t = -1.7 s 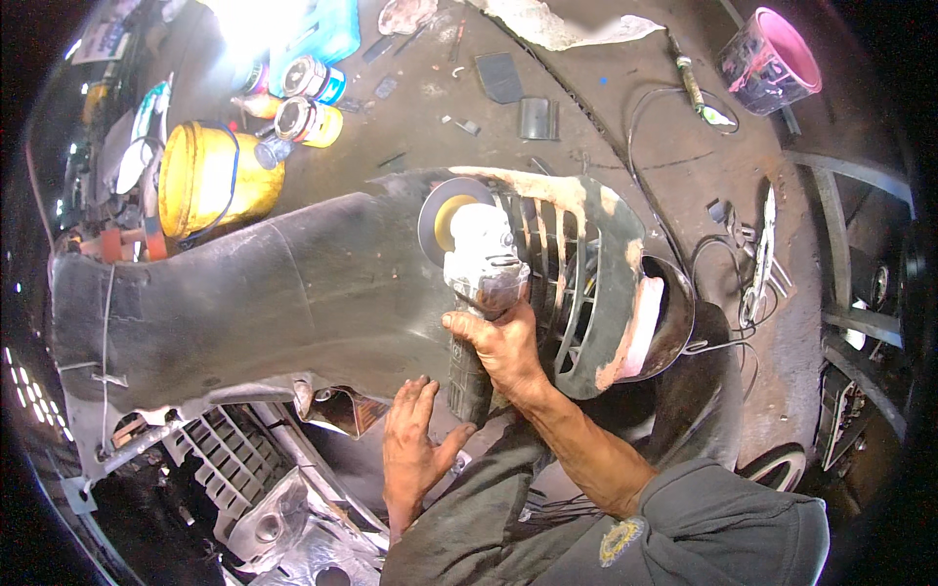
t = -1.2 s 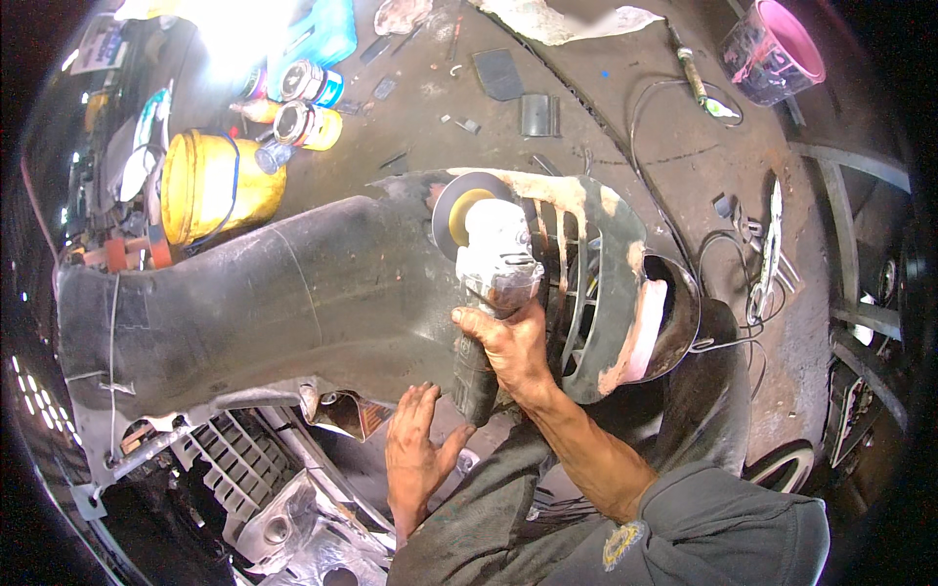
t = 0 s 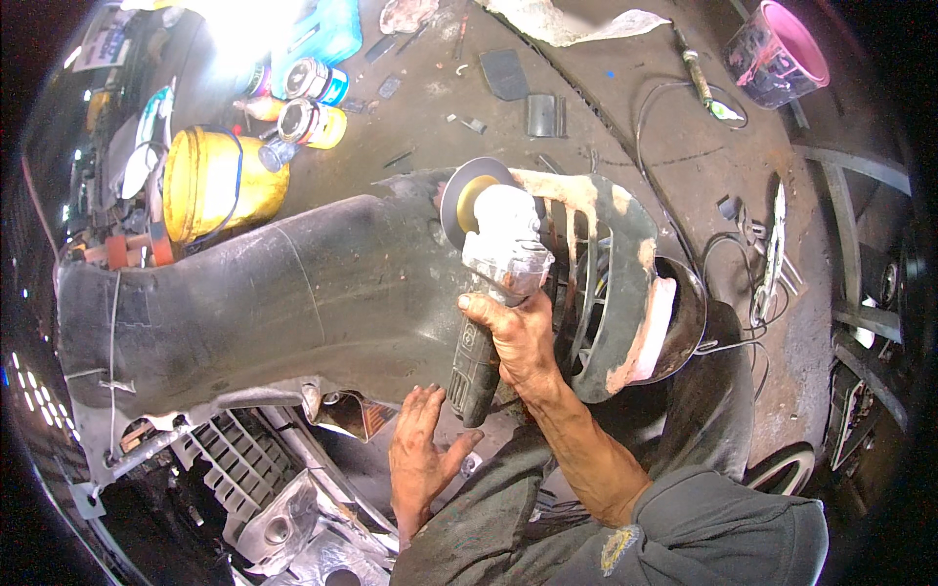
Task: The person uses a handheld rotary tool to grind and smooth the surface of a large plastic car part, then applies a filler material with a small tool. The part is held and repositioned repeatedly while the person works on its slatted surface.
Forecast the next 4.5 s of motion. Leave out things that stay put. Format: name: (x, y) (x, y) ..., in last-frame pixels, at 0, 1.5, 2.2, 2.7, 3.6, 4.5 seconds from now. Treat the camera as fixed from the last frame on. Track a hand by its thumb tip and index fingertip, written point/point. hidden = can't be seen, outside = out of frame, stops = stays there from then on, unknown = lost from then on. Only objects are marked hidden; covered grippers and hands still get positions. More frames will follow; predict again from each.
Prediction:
angle grinder: (498, 275) (479, 128) (506, 148) (506, 154) (510, 149) (507, 144)
gray plastic car bumper with slatted grille: (378, 300) (450, 283) stops
left hand: (475, 436)/(439, 392) (520, 388)/(501, 376) (495, 367)/(505, 355) (490, 365)/(495, 346) (497, 362)/(509, 349) (497, 365)/(504, 344)
right hand: (463, 302)/(473, 273) (552, 150)/(483, 101) (554, 154)/(510, 110) (548, 154)/(508, 114) (561, 145)/(508, 110) (556, 142)/(510, 105)

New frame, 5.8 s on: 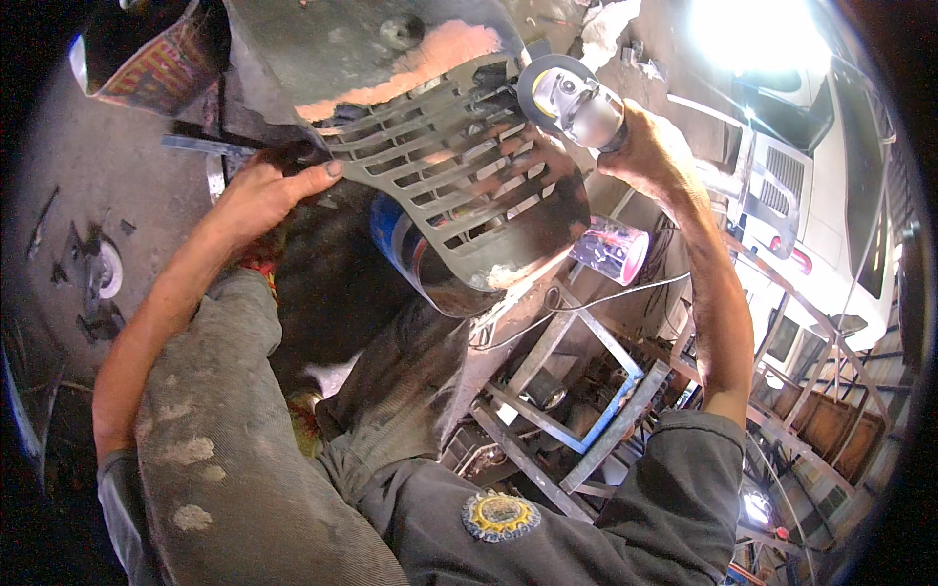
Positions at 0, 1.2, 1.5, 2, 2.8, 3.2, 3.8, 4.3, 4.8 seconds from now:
angle grinder: (583, 111) (620, 174) (610, 166) (608, 167) (609, 159) (607, 154) (604, 132) (592, 114) (589, 111)
left hand: (340, 173)/(321, 174) (408, 190)/(425, 199) stops
right hand: (611, 159)/(617, 117) (634, 217)/(652, 189) (624, 211)/(644, 187) (626, 212)/(645, 194) (629, 209)/(643, 179) (630, 208)/(637, 181) (632, 181)/(632, 146) (620, 164)/(622, 125) (622, 162)/(626, 121)

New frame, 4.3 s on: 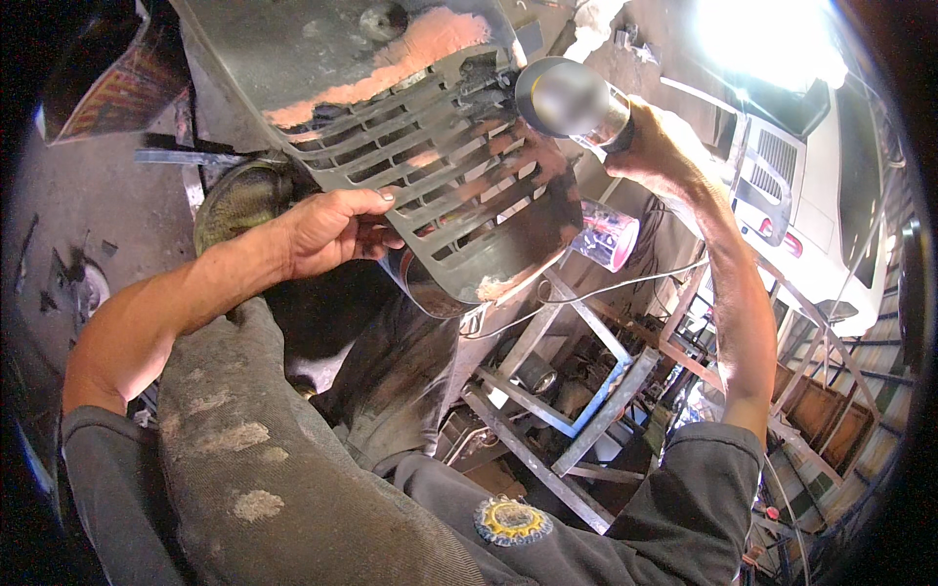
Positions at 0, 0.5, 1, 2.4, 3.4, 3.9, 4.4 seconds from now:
angle grinder: (586, 108) (583, 105) (577, 102) (616, 153) (606, 145) (595, 119) (609, 137)
right hand: (615, 162)/(618, 120) (616, 161)/(623, 116) (611, 160)/(615, 114) (627, 205)/(637, 169) (633, 197)/(636, 162) (622, 172)/(621, 130) (632, 189)/(637, 153)

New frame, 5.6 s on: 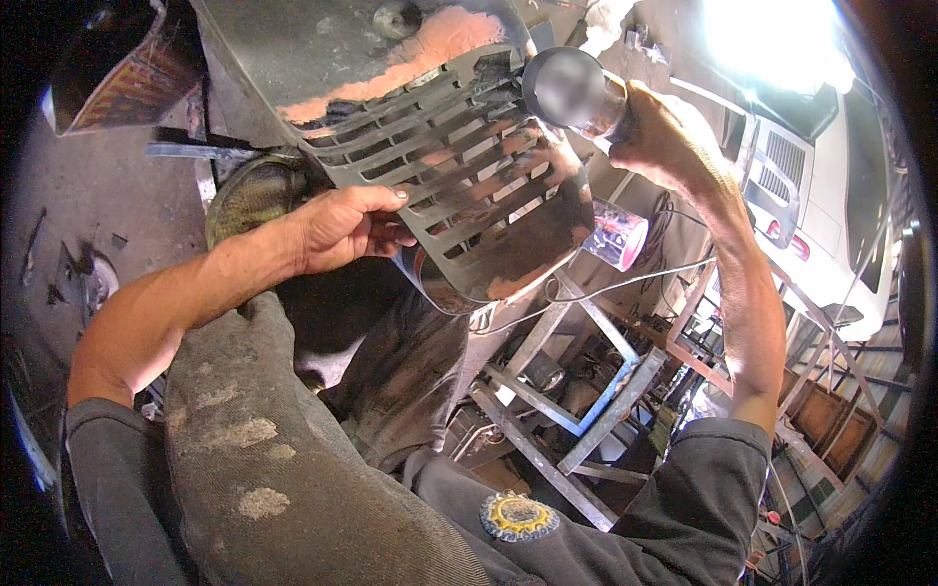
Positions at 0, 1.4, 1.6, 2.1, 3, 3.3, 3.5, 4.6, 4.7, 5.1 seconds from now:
angle grinder: (582, 95) (604, 132) (640, 183) (609, 141) (612, 111) (631, 131) (638, 161) (482, 149) (458, 138) (426, 119)
gray plastic car bumper with slatted grille: (384, 50) (365, 55) (385, 49) (382, 49) (384, 46) (380, 45) (379, 43) outside stops
left hand: (402, 196)/(419, 203) (388, 202)/(406, 206) (401, 194)/(420, 200) (400, 198)/(420, 200) (402, 195)/(423, 200) (406, 198)/(419, 219) (411, 234)/(414, 254) (316, 318)/(301, 196) (297, 313)/(283, 194) (254, 283)/(233, 190)
right hand: (624, 150)/(629, 111) (629, 184)/(630, 139) (657, 233)/(660, 199) (637, 197)/(635, 157) (642, 165)/(642, 126) (657, 193)/(663, 143) (651, 225)/(659, 158) (468, 143)/(463, 121) (436, 126)/(437, 108) (399, 110)/(408, 95)

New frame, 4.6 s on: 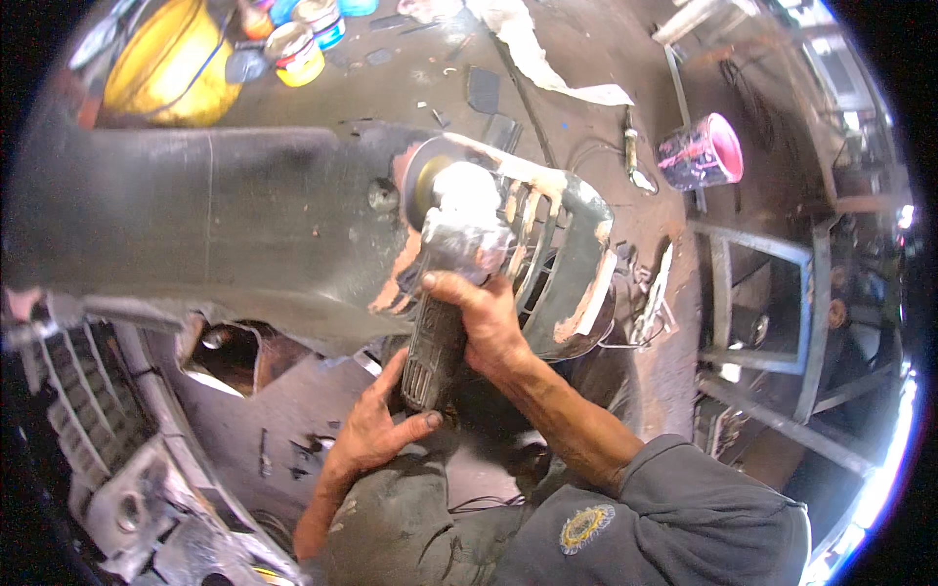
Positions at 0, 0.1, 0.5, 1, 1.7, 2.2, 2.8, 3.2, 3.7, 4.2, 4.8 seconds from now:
angle grinder: (454, 264) (440, 267) (432, 258) (442, 253) (441, 251) (441, 254) (452, 255) (508, 273) (712, 333) (717, 323) (569, 302)
cross-shaped metal bar piece: (350, 353) (350, 353) (350, 353) (350, 353) (350, 353) (350, 353) (350, 353) (350, 353) (347, 343) (362, 411) (323, 440)
left hand: (441, 420)/(406, 352) (427, 422)/(395, 358) (405, 415)/(374, 367) (394, 409)/(365, 367) (393, 401)/(366, 364) (393, 402)/(369, 366) (394, 409)/(368, 370) (391, 405)/(395, 376) (364, 361)/(352, 330) (348, 414)/(348, 395) (321, 453)/(300, 436)
right hand: (432, 278)/(434, 255) (412, 283)/(416, 261) (402, 279)/(412, 253) (411, 270)/(416, 251) (413, 265)/(418, 248) (412, 267)/(418, 247) (421, 271)/(424, 249) (504, 274)/(481, 253) (753, 325)/(710, 260) (752, 329)/(711, 256) (585, 315)/(541, 265)

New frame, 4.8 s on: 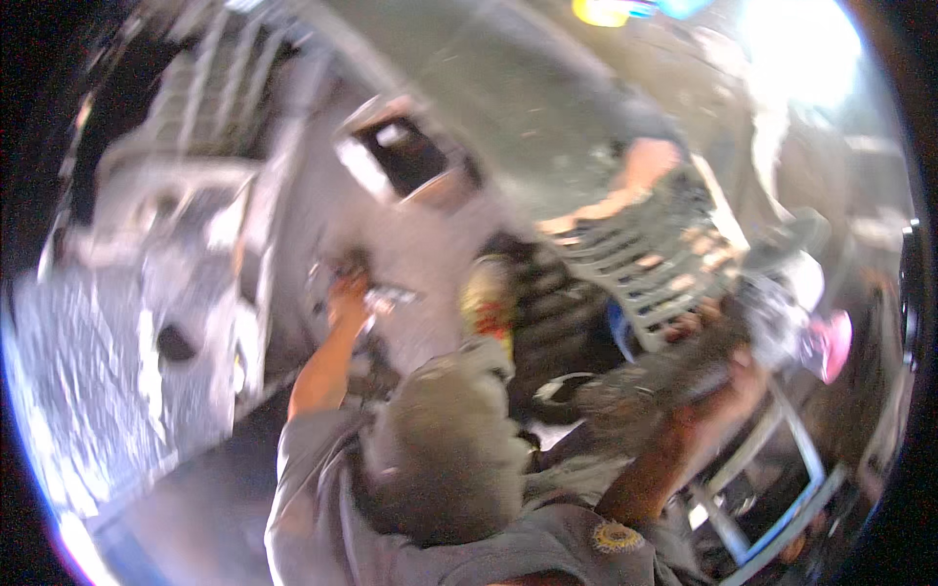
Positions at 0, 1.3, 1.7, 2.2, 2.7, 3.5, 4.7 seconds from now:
angle grinder: (718, 337) (711, 303) (646, 213) (659, 205) (648, 197) (653, 205) (655, 289)
gray plastic car bumper with slatted grille: (550, 125) (550, 125) (550, 125) (550, 125) (550, 125) (550, 125) (541, 157)
left hand: (365, 307)/(359, 280) (605, 345)/(595, 301) (535, 270)/(536, 236) (527, 235)/(525, 209) (531, 234)/(521, 209) (541, 241)/(527, 213) (758, 154)/(723, 179)
right hand: (728, 352)/(713, 298) (722, 288)/(701, 264) (642, 195)/(640, 187) (652, 190)/(654, 184) (637, 182)/(642, 179) (644, 191)/(649, 185) (686, 294)/(657, 266)

